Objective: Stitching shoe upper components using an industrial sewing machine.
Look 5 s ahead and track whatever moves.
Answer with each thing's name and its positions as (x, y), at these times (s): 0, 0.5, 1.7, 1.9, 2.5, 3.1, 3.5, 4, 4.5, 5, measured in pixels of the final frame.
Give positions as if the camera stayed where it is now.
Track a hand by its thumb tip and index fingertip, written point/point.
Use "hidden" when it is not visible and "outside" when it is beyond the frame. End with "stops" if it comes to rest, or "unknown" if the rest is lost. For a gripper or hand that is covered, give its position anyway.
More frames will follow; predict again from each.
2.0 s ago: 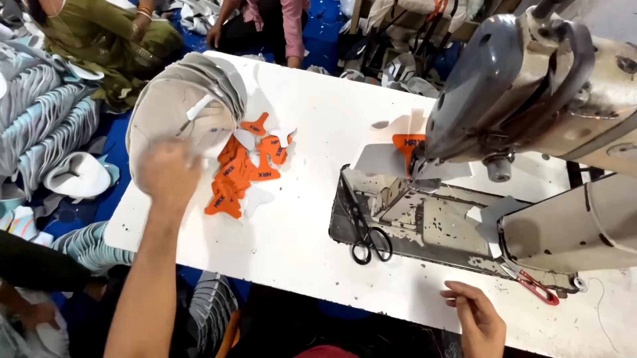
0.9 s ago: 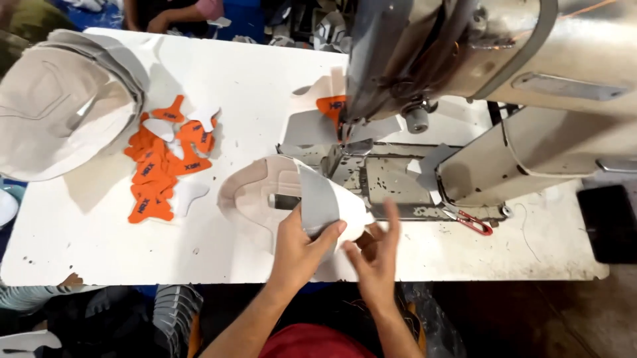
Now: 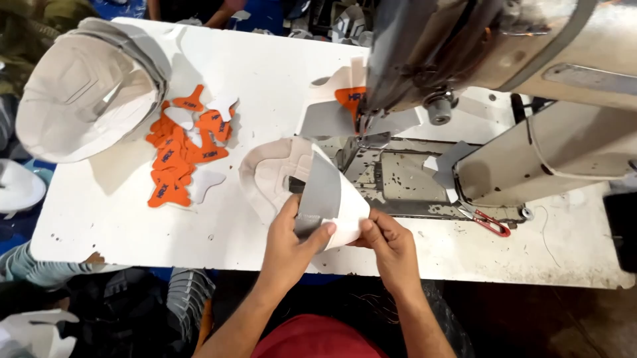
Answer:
grey and white shoe upper: (309, 194) (310, 194) (312, 196) (314, 188) (311, 188) (312, 188) (310, 190) (326, 233) (397, 246) (380, 157)
orange HRX heel tab: (167, 194) (167, 194) (190, 203) (312, 232) (336, 216) (333, 219) (329, 222) (337, 275) (382, 276) (365, 164)
left hand: (338, 230)/(323, 197) (334, 223)/(329, 204) (200, 204)/(192, 193) (311, 235)/(305, 208) (330, 215)/(329, 204) (331, 218)/(326, 204) (323, 219)/(290, 189) (325, 267)/(317, 234) (380, 276)/(382, 237) (360, 171)/(345, 129)
right hand: (364, 221)/(353, 213) (361, 224)/(352, 218) (355, 218)/(355, 217) (353, 215)/(353, 214) (352, 218)/(352, 217) (349, 223)/(350, 218) (341, 227)/(349, 209) (364, 254)/(393, 219) (437, 292)/(391, 262) (413, 187)/(363, 151)

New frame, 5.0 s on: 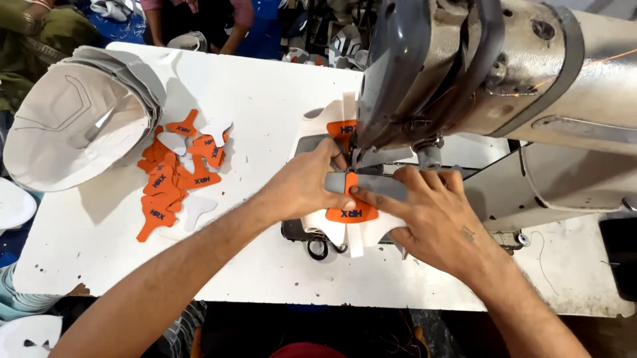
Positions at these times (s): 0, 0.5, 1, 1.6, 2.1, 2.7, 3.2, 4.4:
grey and white shoe upper with orange tab: (333, 131) (333, 131) (333, 131) (343, 95) (344, 91) (347, 86) (326, 103) (297, 144)
grey and white shoe upper: (370, 194) (365, 182) (372, 177) (366, 174) (369, 174) (349, 173) (340, 178) (350, 187)
orange HRX heel tab: (351, 209) (350, 191) (354, 186) (349, 170) (340, 159) (341, 149) (336, 166) (344, 167)
left hand: (349, 207)/(335, 162) (352, 192)/(343, 146) (342, 184)/(332, 146) (346, 163)/(344, 125) (341, 149)/(373, 127) (339, 148)/(341, 121) (334, 170)/(321, 134) (309, 198)/(286, 181)
right hand: (404, 226)/(352, 190) (402, 211)/(356, 173) (398, 213)/(379, 195) (384, 218)/(369, 191) (350, 216)/(352, 181) (385, 198)/(368, 172) (404, 166)/(386, 151) (312, 267)/(315, 254)

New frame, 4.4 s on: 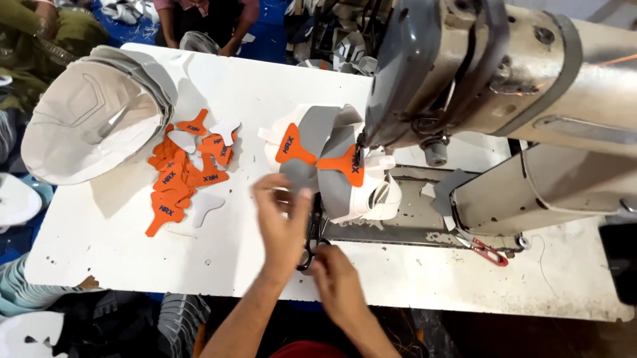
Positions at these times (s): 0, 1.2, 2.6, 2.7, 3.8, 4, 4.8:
grey and white shoe upper with orange tab: (304, 142) (300, 85) hidden hidden hidden hidden hidden
orange HRX heel tab: (348, 164) (348, 164) (344, 152) (344, 150) stops
black scissors: (315, 234) (310, 241) (317, 252) stops
left hand: (314, 194)/(292, 177) (280, 154)/(256, 128) (346, 159)/(347, 151) (346, 159)/(346, 149) (337, 152)/(335, 148) (339, 161)/(334, 161) (317, 155)/(320, 137)
right hand: (314, 263)/(317, 251) (306, 261)/(317, 246) (361, 208)/(374, 198) (359, 213)/(372, 206) (380, 210)/(374, 183) (381, 208)/(375, 183) (387, 208)/(382, 184)

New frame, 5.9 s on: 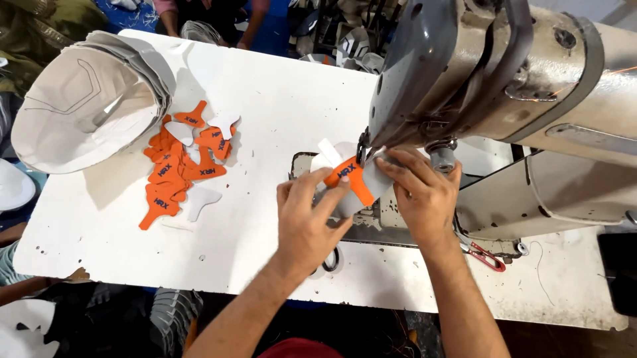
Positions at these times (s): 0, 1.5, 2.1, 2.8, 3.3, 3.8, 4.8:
grey and white shoe upper: (363, 184) (351, 148) (334, 152) stops
orange HRX heel tab: (349, 175) (351, 143) (342, 139) stops
grey and white shoe upper: (85, 109) (85, 109) (80, 125) (109, 206) (301, 237) (300, 226) (292, 229)
black scissors: (324, 254) (324, 254) (286, 266) (298, 266) hidden hidden hidden
left hand: (352, 221)/(347, 184) (330, 171)/(349, 151) (71, 166)/(8, 166) (72, 258)/(40, 247) (338, 270)/(327, 246) (333, 255)/(320, 227) (322, 256)/(313, 236)
right hand: (398, 177)/(381, 164) (563, 229)/(620, 225) (321, 281)/(321, 260) (336, 275)/(332, 265) (340, 280)/(363, 247) (352, 258)/(347, 242) (347, 262)/(336, 257)

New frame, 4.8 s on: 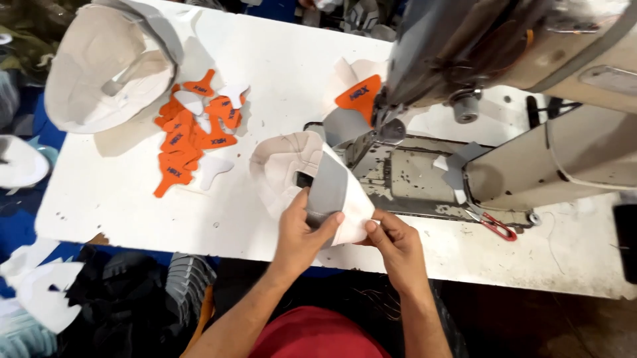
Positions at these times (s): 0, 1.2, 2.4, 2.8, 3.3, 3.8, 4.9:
grey and white shoe upper: (314, 187) (318, 185) (312, 181) (296, 184) (382, 246) (399, 157) (401, 136)
orange HRX heel tab: (173, 174) (336, 221) (339, 211) (318, 215) (371, 275) (379, 171) (382, 140)
left hand: (342, 215)/(333, 197) (331, 219)/(329, 205) (337, 213)/(326, 199) (315, 214)/(308, 206) (376, 276)/(375, 248) (376, 171)/(370, 133) (367, 134)/(372, 97)
right hand: (367, 223)/(355, 219) (363, 211)/(364, 205) (351, 215)/(356, 205) (337, 221)/(343, 203) (416, 293)/(386, 276) (421, 199)/(380, 155) (438, 173)/(405, 146)

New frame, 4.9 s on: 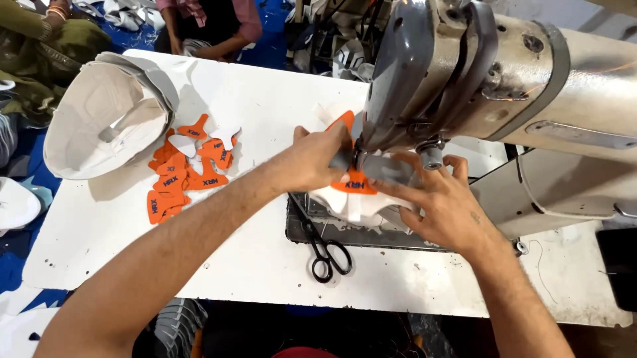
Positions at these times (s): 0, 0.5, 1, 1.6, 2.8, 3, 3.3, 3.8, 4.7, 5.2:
grey and white shoe upper: (336, 121) hidden hidden hidden (299, 144) (296, 142) (296, 149) (285, 152) hidden hidden
orange HRX heel tab: (343, 121) hidden hidden (343, 118) (290, 155) (287, 156) (289, 156) (285, 162) hidden hidden
grey and white shoe upper: (370, 181) (367, 174) (365, 170) (347, 179) (351, 183) (349, 181) (351, 183) (351, 183) (348, 180) (345, 181)
orange HRX heel tab: (354, 183) (346, 165) (343, 156) (336, 155) (345, 166) (342, 164) (346, 165) (346, 165) (343, 158) (333, 151)
black scissors: (320, 244) (320, 244) (320, 244) (320, 244) (320, 244) (320, 244) (307, 247) (309, 228) (319, 239) (319, 239)
left hand: (341, 178)/(345, 142) (343, 155)/(373, 137) (343, 146)/(367, 129) (331, 157)/(333, 132) (347, 176)/(324, 165) (335, 186)/(312, 170) (280, 172)/(259, 163) (282, 182)/(270, 167) (346, 173)/(348, 166) (342, 163)/(339, 162)
right hand: (410, 213)/(376, 188) (359, 220)/(357, 182) (362, 207)/(362, 177) (387, 188)/(368, 170) (375, 146)/(372, 127) (411, 189)/(413, 186) (322, 269)/(330, 235) (298, 239)/(312, 228) (360, 221)/(359, 200) (379, 198)/(368, 175)

